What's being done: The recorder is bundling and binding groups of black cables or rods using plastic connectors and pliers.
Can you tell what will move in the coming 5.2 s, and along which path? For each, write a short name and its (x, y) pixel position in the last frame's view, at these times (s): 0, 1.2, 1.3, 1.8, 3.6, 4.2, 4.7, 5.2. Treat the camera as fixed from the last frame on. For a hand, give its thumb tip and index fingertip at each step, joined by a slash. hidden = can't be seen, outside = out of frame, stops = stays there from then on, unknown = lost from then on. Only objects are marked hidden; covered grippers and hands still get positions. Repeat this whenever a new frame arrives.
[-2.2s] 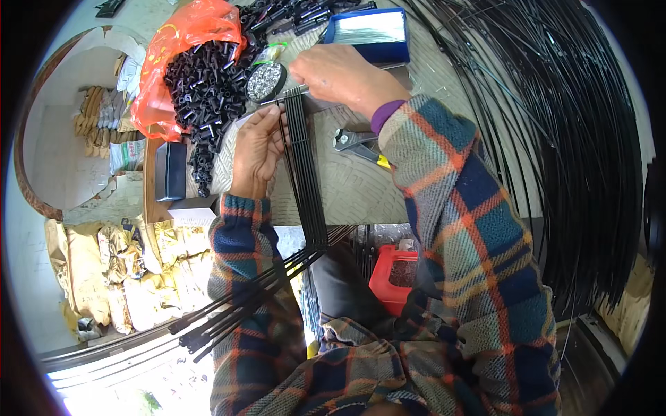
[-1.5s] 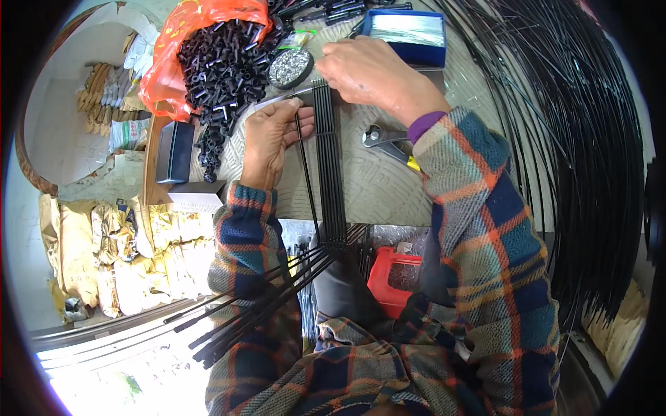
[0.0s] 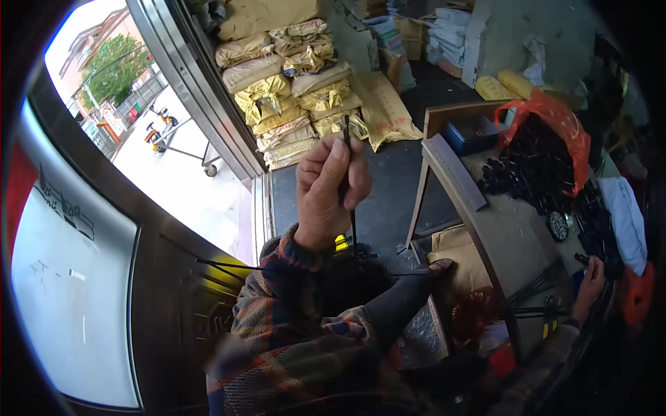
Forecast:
single black hinged rod: (353, 224) (356, 270) (351, 270) hidden hidden (365, 310) (367, 311) (347, 289)
left hand: (335, 141)/(360, 142) (365, 219)/(376, 210) (360, 226)/(370, 217) (361, 212)/(370, 206) unknown
right hand: (593, 261)/(594, 258) (502, 283)/(503, 276) (483, 164)/(483, 161) (489, 130)/(486, 126) (411, 296)/(401, 269) (420, 297)/(409, 272) (423, 305)/(417, 280) (486, 167)/(488, 162)

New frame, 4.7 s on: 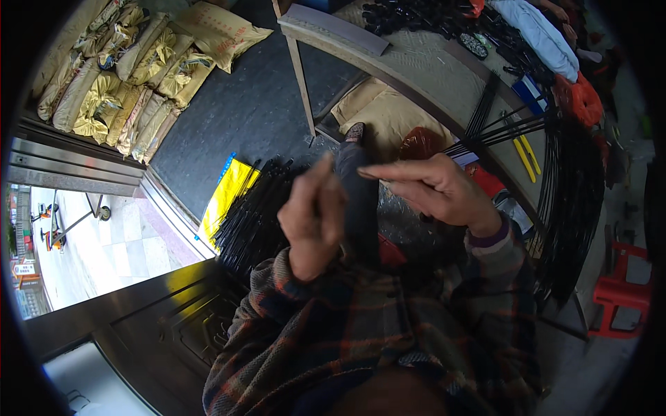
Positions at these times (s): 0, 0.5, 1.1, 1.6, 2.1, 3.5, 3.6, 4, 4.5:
single black hinged rod: (339, 234) (296, 225) (318, 191) (336, 164) (435, 137) (443, 83) (445, 91) (462, 90) (469, 93)
left hand: (319, 180)/(317, 157) (285, 166)/(294, 154) (256, 135)/(265, 130) (327, 71)/(343, 68) (389, 172)/(380, 110) (430, 113)/(440, 101) (436, 122)/(446, 105) (442, 144)/(473, 109) (455, 151)/(478, 120)
right hand: (397, 185)/(372, 161) (374, 2)/outside (300, 52)/(297, 53) (346, 213)/(342, 211) (431, 161)/(427, 166) (486, 21)/(480, 27) (479, 31)/(473, 39) (486, 50)/(483, 54) (500, 79)/(502, 81)

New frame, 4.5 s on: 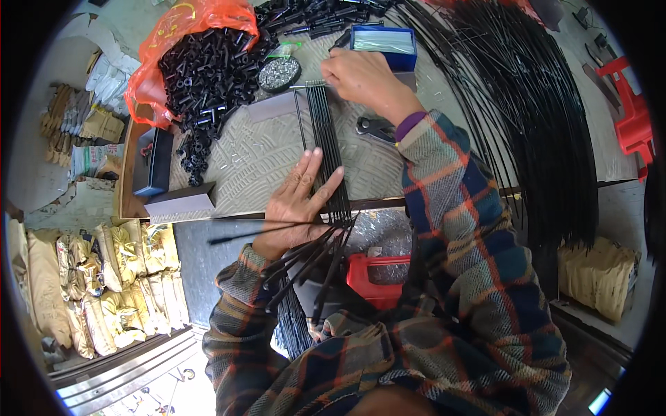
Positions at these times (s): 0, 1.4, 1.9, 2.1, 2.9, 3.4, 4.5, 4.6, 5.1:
right hand: (334, 76)/(337, 76) (343, 81)/(327, 76) (346, 82)/(332, 76) (342, 81)/(331, 77) (347, 78)/(330, 75) (340, 81)/(329, 77) (342, 74)/(333, 73) (343, 73)/(334, 73) (337, 71)/(332, 69)

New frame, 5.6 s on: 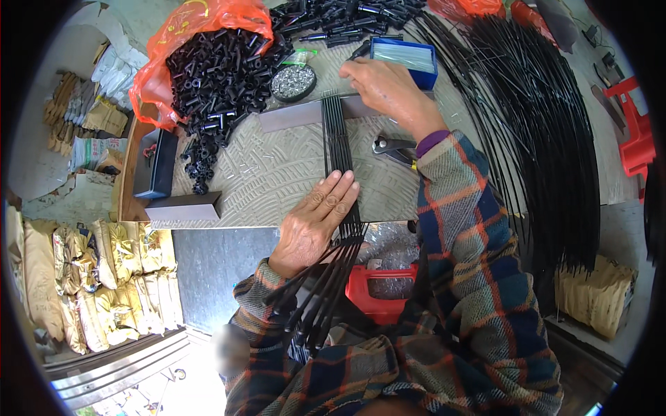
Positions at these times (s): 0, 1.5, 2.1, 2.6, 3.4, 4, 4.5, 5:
bundle of black hinged rods: (349, 216) (352, 204) (352, 191) (338, 286) (348, 248) (342, 296) (342, 291) (337, 290)
thin silver wire: hidden hidden hidden (366, 273) (364, 243) (364, 243) (346, 262) (343, 280)
left hand: (361, 239)/(357, 186) (342, 215)/(361, 170) (366, 228)/(371, 167) (344, 257)/(349, 175) (351, 233)/(363, 214) (352, 253)/(376, 216) (352, 255)/(371, 221) (370, 284)/(367, 233)
right hand: (358, 80)/(352, 77) (360, 74)/(361, 71) (401, 38)/(402, 33) (428, 266)/(406, 278) (394, 240)/(390, 243) (429, 242)/(401, 247) (433, 250)/(388, 266) (424, 272)/(390, 291)

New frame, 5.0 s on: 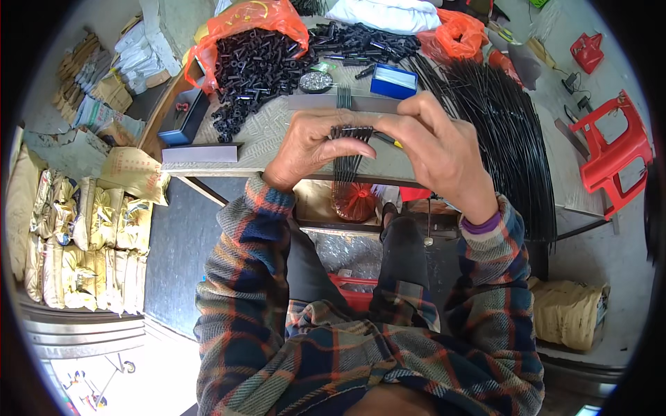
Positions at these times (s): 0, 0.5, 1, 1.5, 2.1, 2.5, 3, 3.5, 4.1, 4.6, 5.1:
bundle of black hinged rods: (346, 168) (344, 169) (350, 162) (415, 260) (351, 237) (361, 247) (361, 287) (357, 281) (338, 269) (336, 282) (360, 297)
thin silver wire: hidden hidden hidden hidden hidden hidden (353, 226) (346, 219) (330, 212) (341, 218) (353, 224)
thin silver wire: (361, 128) (358, 126) hidden hidden hidden hidden (355, 232) (346, 223) (331, 215) (342, 221) (356, 228)
short black flanged plastic connector: hidden hidden hidden hidden hidden hidden hidden hidden hidden (316, 149) (352, 209)
long black tubular plastic connector: hidden hidden hidden hidden hidden hidden hidden hidden hidden (335, 127) (369, 179)
left hand: (370, 158)/(370, 130) (365, 158)/(368, 126) (352, 192)/(368, 153) (369, 234)/(351, 210) (358, 269)/(356, 259) (353, 252)/(357, 245) (352, 236)/(376, 243) (350, 229)/(361, 228) (336, 217)/(347, 219) (320, 213)/(333, 216) (344, 237)/(351, 236)
right hand: (403, 135)/(388, 121) (392, 130)/(380, 112) (387, 193)/(381, 184) (530, 375)/(538, 363) (349, 294)/(345, 287) (354, 287)/(350, 281) (387, 225)/(367, 211) (377, 130)/(377, 123) (304, 72)/(312, 69) (321, 143)/(319, 136) (351, 197)/(349, 193)

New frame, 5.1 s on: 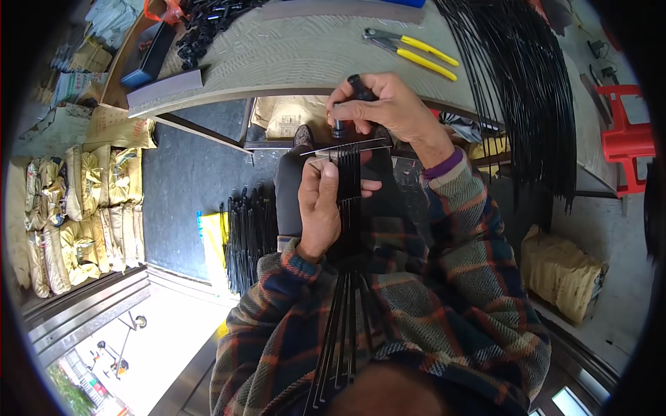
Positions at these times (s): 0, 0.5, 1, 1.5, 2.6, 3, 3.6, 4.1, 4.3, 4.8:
bundle of black hinged rods: (350, 239) (369, 250) (367, 251) (359, 245) (350, 243) (350, 242) (349, 245) stops
thin silver wire: (343, 146) (373, 171) (371, 170) (363, 158) (338, 154) (348, 153) (338, 163) (341, 171) (335, 171) (356, 161)
thin silver wire: (346, 152) (374, 179) (375, 177) (367, 165) (338, 161) (348, 160) (338, 169) (342, 175) (336, 176) (357, 167)
short black flanged plastic connector: (339, 127) (352, 152) (351, 150) (346, 156) (319, 152) (320, 154) (313, 164) (311, 171) (307, 176) (336, 165)
long black tubular plastic connector: (361, 89) (363, 117) (359, 114) (353, 118) (406, 164) (374, 173) (361, 190) (362, 197) (358, 192) (412, 124)
left hand: (330, 164)/(339, 161) (357, 194)/(347, 165) (360, 191)/(349, 164) (353, 180)/(345, 165) (331, 176)/(318, 157) (329, 179)/(317, 159) (317, 183)/(310, 168) (306, 188)/(304, 173) (307, 192)/(307, 174) (326, 183)/(331, 155)
right hand: (336, 112)/(335, 107) (337, 141)/(346, 132) (327, 136)/(351, 134) (318, 150)/(346, 137) (376, 149)/(365, 144) (339, 181)/(339, 170) (325, 193)/(325, 181) (326, 198)/(329, 192) (326, 197)/(329, 193) (435, 121)/(392, 94)

